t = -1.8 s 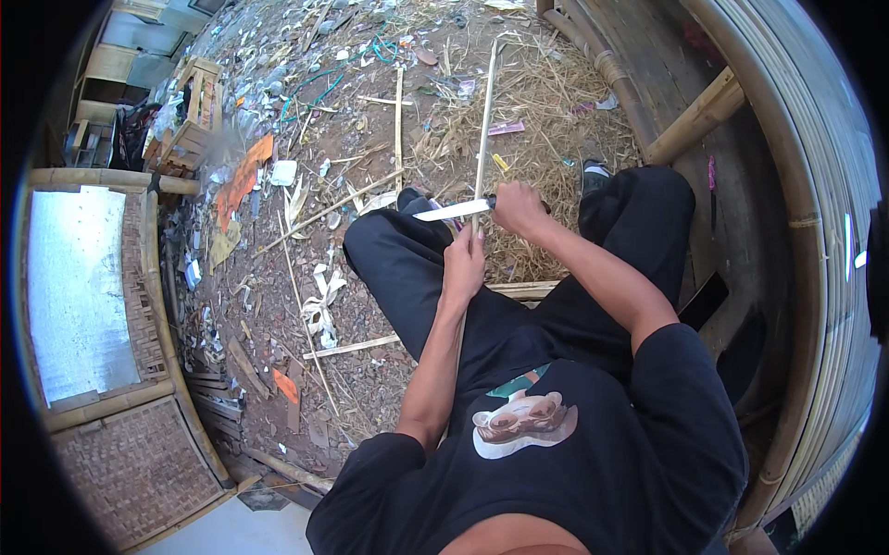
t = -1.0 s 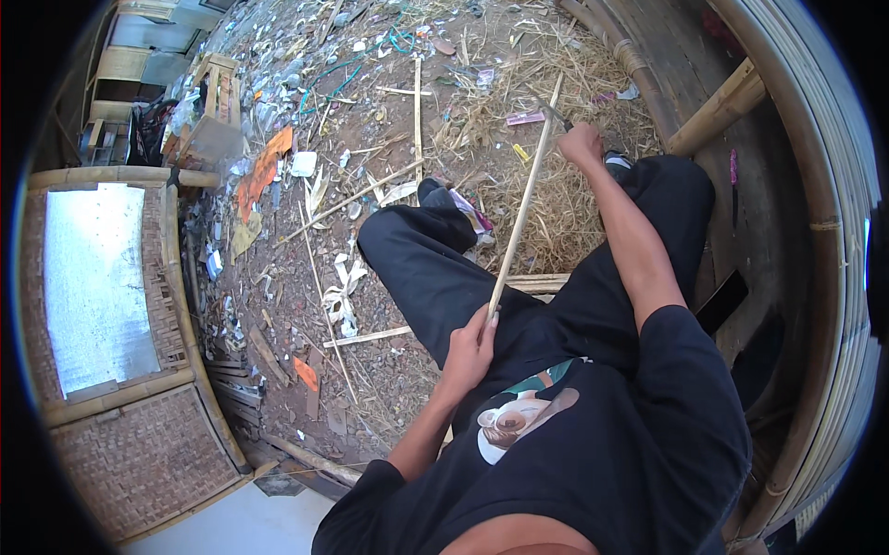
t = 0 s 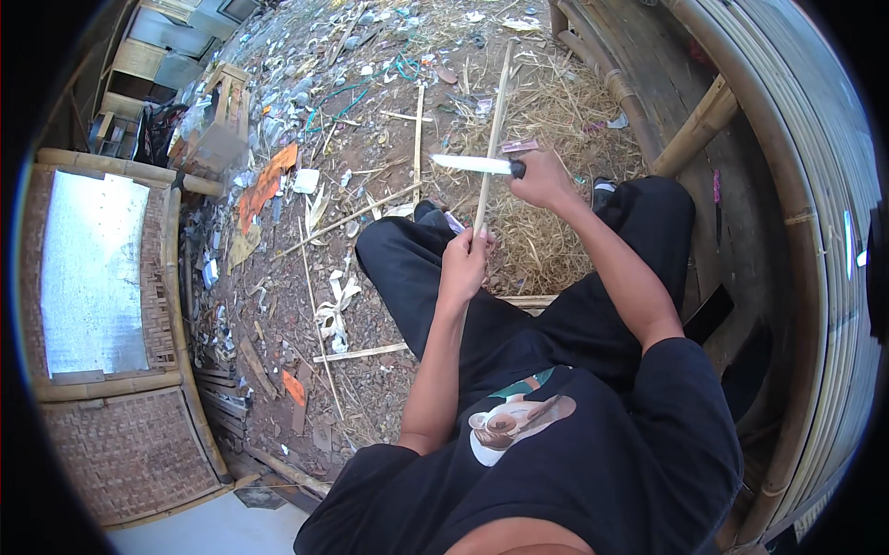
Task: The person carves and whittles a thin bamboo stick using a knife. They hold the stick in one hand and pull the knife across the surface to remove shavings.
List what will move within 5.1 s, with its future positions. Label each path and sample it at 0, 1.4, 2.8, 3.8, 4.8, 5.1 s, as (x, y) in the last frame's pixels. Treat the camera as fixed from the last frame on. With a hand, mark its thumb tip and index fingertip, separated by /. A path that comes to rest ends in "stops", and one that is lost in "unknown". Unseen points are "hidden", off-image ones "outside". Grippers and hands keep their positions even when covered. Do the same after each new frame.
thin bamboo stick: (479, 222) (463, 296) (507, 269) (473, 224) (474, 269) (474, 248)
black-handled knife: (500, 166) (521, 171) (545, 169) (499, 180) (580, 135) (517, 148)
left hand: (484, 228)/(490, 240) (457, 324)/(456, 336) (501, 283)/(504, 297) (474, 230)/(481, 244) (467, 303)/(471, 315) (476, 270)/(483, 279)
right hand: (507, 168)/(522, 170) (537, 175)/(544, 171) (553, 177)/(560, 174) (510, 182)/(518, 181) (568, 140)/(576, 145) (526, 151)/(538, 156)

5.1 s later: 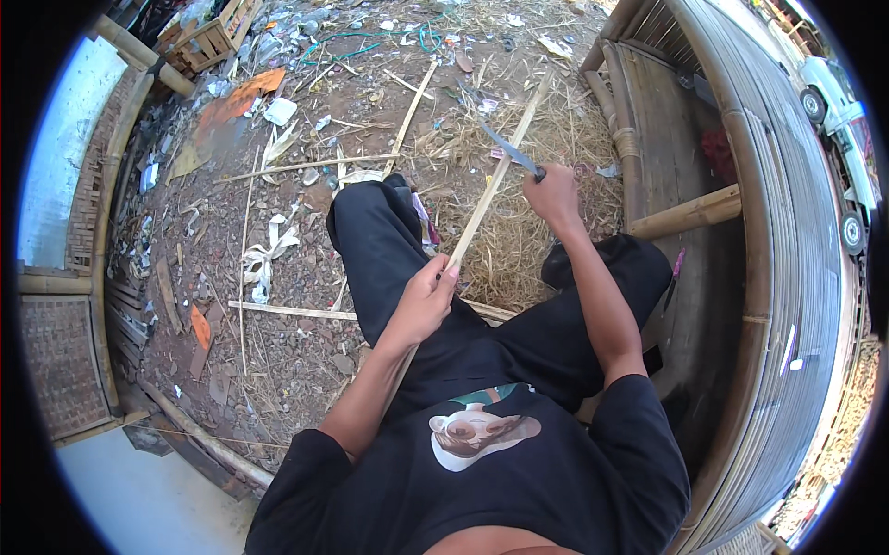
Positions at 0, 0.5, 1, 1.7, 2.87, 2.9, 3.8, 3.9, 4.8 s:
thin bamboo stick: (463, 246) (499, 289) (468, 249) (453, 276) (493, 233) (493, 234) (481, 240) (482, 242) (497, 247)
black-handled knife: (526, 162) (637, 152) (543, 156) (536, 178) (557, 168) (557, 168) (514, 202) (512, 208) (548, 177)
left hand: (457, 268)/(460, 278) (451, 338)/(449, 349) (451, 287)/(447, 296) (433, 315)/(429, 312) (496, 245)/(492, 259) (496, 248)/(492, 261) (490, 236)/(489, 253) (492, 236)/(491, 249) (497, 251)/(489, 260)
right hand: (535, 169)/(542, 178) (627, 160)/(630, 163) (555, 167)/(560, 168) (565, 174)/(566, 174) (528, 164)/(538, 177) (530, 164)/(539, 177) (519, 211)/(531, 209) (518, 214)/(528, 213) (555, 185)/(562, 184)

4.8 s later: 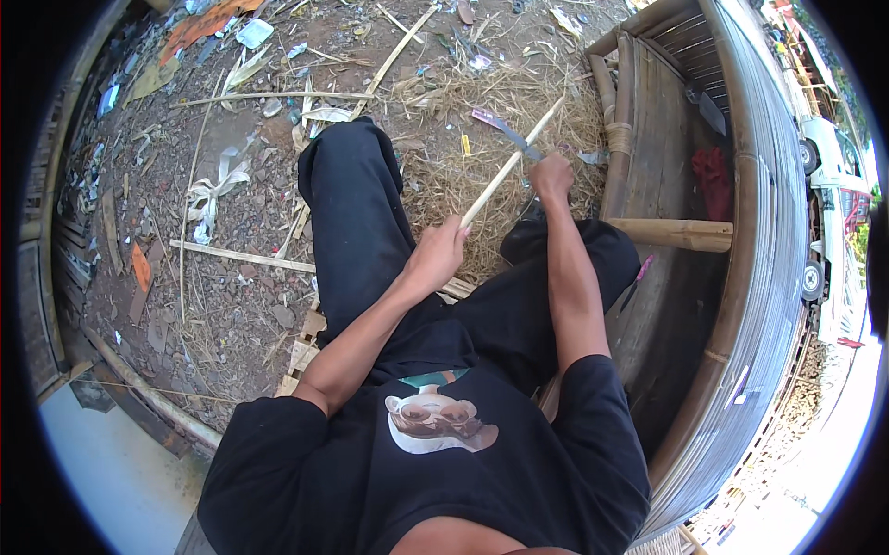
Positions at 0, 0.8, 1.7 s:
thin bamboo stick: (467, 219) (415, 282) (414, 248)
black-handled knife: (531, 151) (517, 162) (569, 137)
left hand: (466, 224)/(455, 231) (409, 298)/(403, 304) (396, 300)/(388, 313)
right hand: (537, 161)/(544, 161) (530, 165)/(538, 165) (579, 153)/(581, 154)

